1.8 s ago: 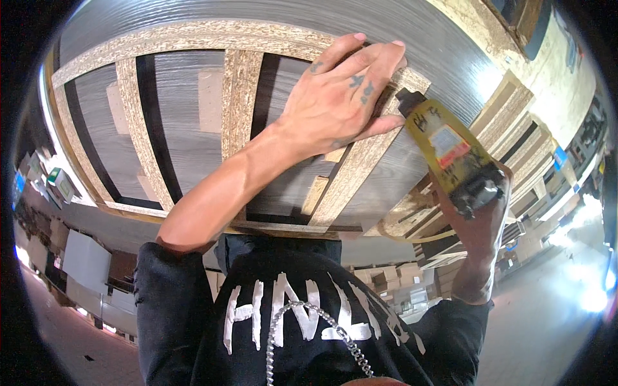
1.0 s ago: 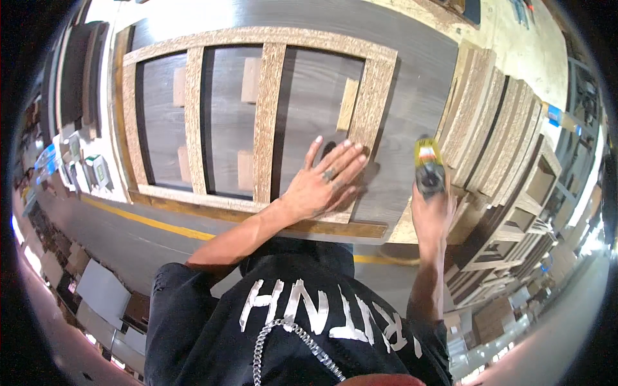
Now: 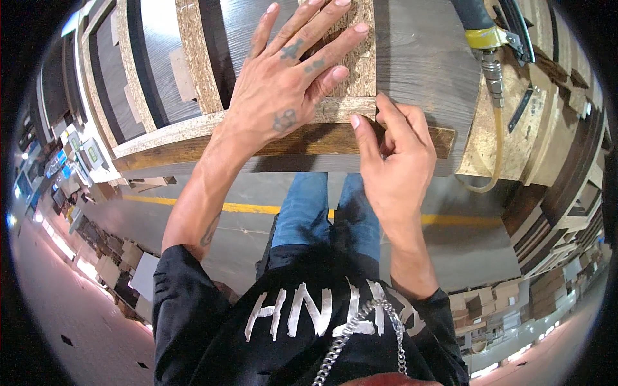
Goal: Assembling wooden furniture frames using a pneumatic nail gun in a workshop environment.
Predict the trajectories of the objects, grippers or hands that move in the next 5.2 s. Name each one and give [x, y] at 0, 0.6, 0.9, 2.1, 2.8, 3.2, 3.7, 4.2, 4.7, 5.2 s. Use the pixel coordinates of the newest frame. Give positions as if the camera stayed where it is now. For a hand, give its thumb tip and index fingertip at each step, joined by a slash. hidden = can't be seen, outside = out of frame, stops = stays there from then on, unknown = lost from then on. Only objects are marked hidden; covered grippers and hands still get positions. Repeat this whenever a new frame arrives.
yellow pneumatic nail gun: [488, 21] [488, 21] [488, 21] outside [450, 170] [452, 161] [442, 164] [418, 149] [408, 152] [477, 25]
left hand: [352, 67]/[362, 28] [352, 67]/[370, 25] [349, 66]/[372, 25] [325, 65]/[349, 5] [328, 58]/outside [327, 61]/outside [325, 61]/outside [335, 65]/outside [345, 71]/outside [264, 100]/[262, 50]

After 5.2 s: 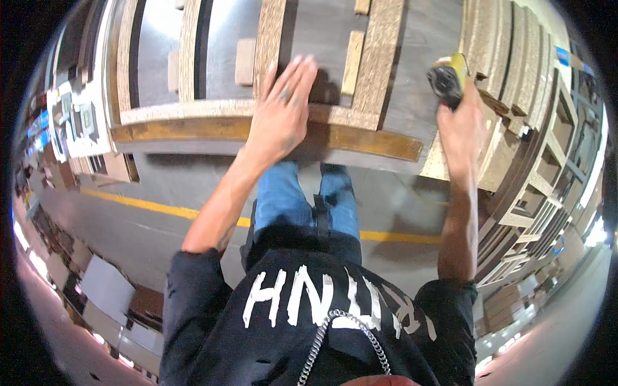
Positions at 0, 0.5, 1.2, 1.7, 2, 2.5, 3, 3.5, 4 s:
yellow pneumatic nail gun: [450, 81] [450, 47] stops
left hand: [301, 102]/[320, 67] [301, 136]/[312, 115] [280, 13]/outside outside outside outside outside outside outside
right hand: [447, 104]/[468, 79] [391, 23]/[424, 31] [391, 24]/[413, 36] [380, 27]/[414, 32] [381, 29]/[414, 32] [378, 33]/[411, 36] [373, 29]/[405, 34] [375, 33]/[407, 37] [376, 33]/[408, 37]

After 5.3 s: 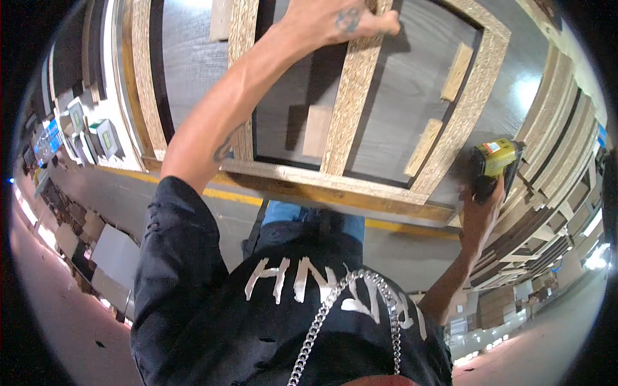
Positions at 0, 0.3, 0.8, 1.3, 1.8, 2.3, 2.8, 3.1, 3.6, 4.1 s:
yellow pneumatic nail gun: [495, 164] [512, 173] [469, 7] [467, 6] [469, 13] [462, 6] [510, 85] [468, 205] [416, 221] [453, 223]
left hand: [393, 19]/outside [393, 19]/outside [397, 19]/outside [401, 25]/outside [401, 26]/outside [401, 19]/outside [405, 22]/outside [389, 61]/[393, 4] [352, 143]/[359, 125] [348, 152]/[373, 124]
right hand: [472, 185]/[499, 175] [496, 185]/[523, 173] [445, 33]/[462, 26] [451, 30]/[462, 13] [455, 40]/[469, 31] [445, 34]/[459, 15] [482, 100]/[495, 87] [444, 217]/[463, 206] [400, 232]/[415, 222] [440, 219]/[449, 216]

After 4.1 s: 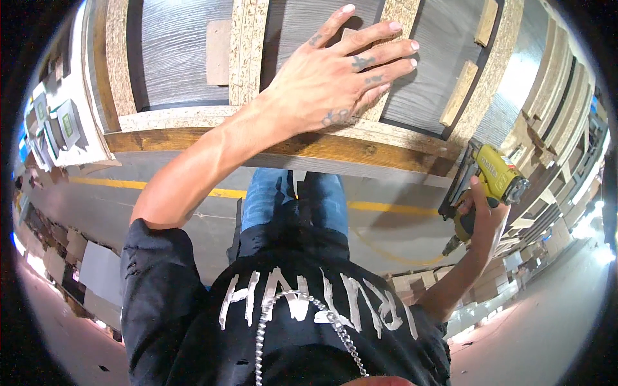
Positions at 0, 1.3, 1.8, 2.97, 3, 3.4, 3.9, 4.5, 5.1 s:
yellow pneumatic nail gun: [486, 183] [414, 180] [416, 180] [403, 176] [402, 175] [493, 153] [502, 91] [503, 102] [514, 101]
left hand: [391, 91]/[419, 61] [368, 88]/[405, 49] [367, 88]/[403, 48] [370, 94]/[407, 54] [371, 95]/[407, 54] [343, 95]/[393, 51] [124, 89]/[112, 65] [184, 4]/outside unknown
right hand: [474, 179]/[480, 176] [409, 200]/[420, 151] [409, 201]/[418, 156] [400, 197]/[407, 155] [400, 196]/[407, 157] [470, 163]/[485, 144] [485, 84]/[505, 90] [482, 98]/[503, 106] [492, 92]/[510, 101]

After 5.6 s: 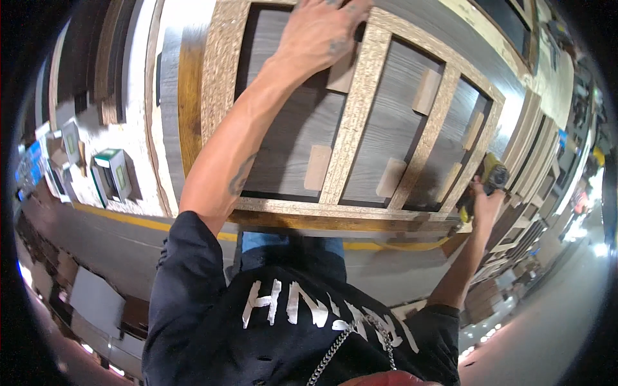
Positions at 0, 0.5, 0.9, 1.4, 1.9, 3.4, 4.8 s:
yellow pneumatic nail gun: [488, 179] [486, 139] [441, 76] [477, 90] [443, 75] [437, 74] [445, 197]
left hand: [362, 18]/[372, 2] [353, 25]/[363, 8] [349, 35]/[364, 9] [377, 34]/[380, 14] [358, 39]/[374, 10] [360, 35]/[373, 11] [371, 79]/[367, 37]
right hand: [477, 181]/[484, 179] [464, 144]/[473, 140] [425, 90]/[437, 76] [455, 102]/[469, 100] [425, 105]/[445, 66] [427, 108]/[444, 61] [423, 207]/[436, 184]

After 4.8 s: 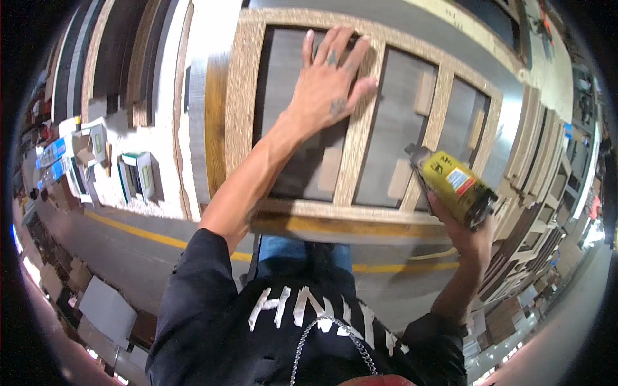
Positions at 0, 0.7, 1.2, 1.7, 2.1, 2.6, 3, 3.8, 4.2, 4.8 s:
yellow pneumatic nail gun: [452, 185] [414, 241] [377, 237] [375, 241] [376, 240] [370, 240] [370, 239] [365, 239] [363, 240] [422, 245]
left hand: [373, 82]/[364, 44] [325, 188]/[321, 158] [325, 202]/[347, 183] [324, 203]/[346, 185] [325, 203]/[346, 184] [327, 205]/[344, 185] [327, 204]/[345, 182] [328, 206]/[345, 176] [326, 204]/[344, 184] [245, 198]/[222, 178]
right hand: [432, 197]/[443, 175] [402, 248]/[418, 230] [375, 252]/[379, 221] [372, 256]/[377, 222] [373, 257]/[380, 234] [367, 252]/[374, 223] [367, 257]/[373, 226] [366, 257]/[366, 218] [363, 252]/[367, 218] [408, 261]/[418, 243]

